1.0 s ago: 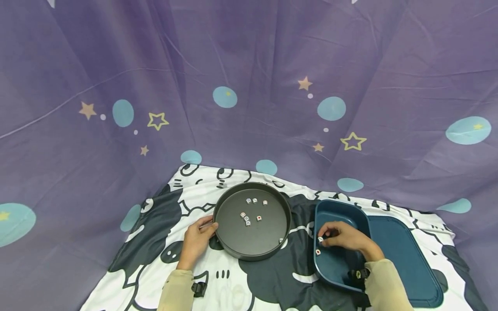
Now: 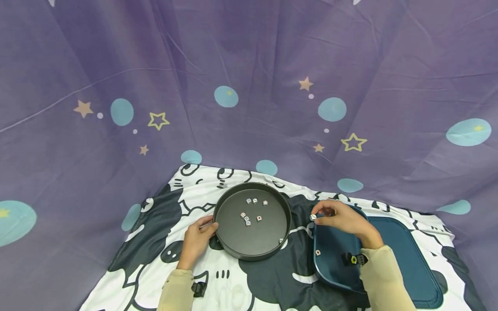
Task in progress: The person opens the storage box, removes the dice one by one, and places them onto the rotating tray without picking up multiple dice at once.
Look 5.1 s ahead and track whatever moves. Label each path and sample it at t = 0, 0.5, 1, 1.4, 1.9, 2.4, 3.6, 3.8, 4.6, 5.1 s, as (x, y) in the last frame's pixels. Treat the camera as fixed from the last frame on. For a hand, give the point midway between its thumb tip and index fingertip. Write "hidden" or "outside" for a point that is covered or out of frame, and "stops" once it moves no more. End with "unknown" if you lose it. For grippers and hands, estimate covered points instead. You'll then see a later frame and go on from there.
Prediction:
small white die: (313, 217) (292, 205) (267, 198) (255, 198) (258, 213) stops
right hand: (308, 218) (286, 206) (262, 199) (249, 199) (251, 197) (292, 203) (314, 251) (314, 253) (314, 252) (317, 248)

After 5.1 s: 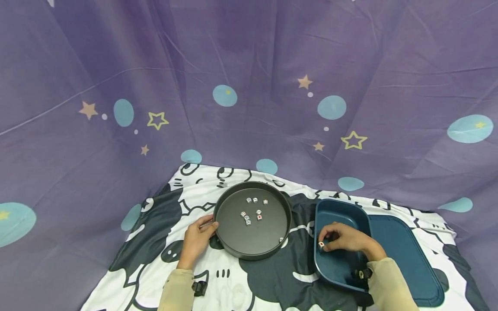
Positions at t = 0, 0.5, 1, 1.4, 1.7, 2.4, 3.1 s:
small white die: (321, 244) (321, 232) (307, 217) (292, 205) (281, 202) (256, 199) (250, 217)
right hand: (317, 246) (317, 233) (302, 218) (286, 207) (275, 203) (251, 200) (250, 200)

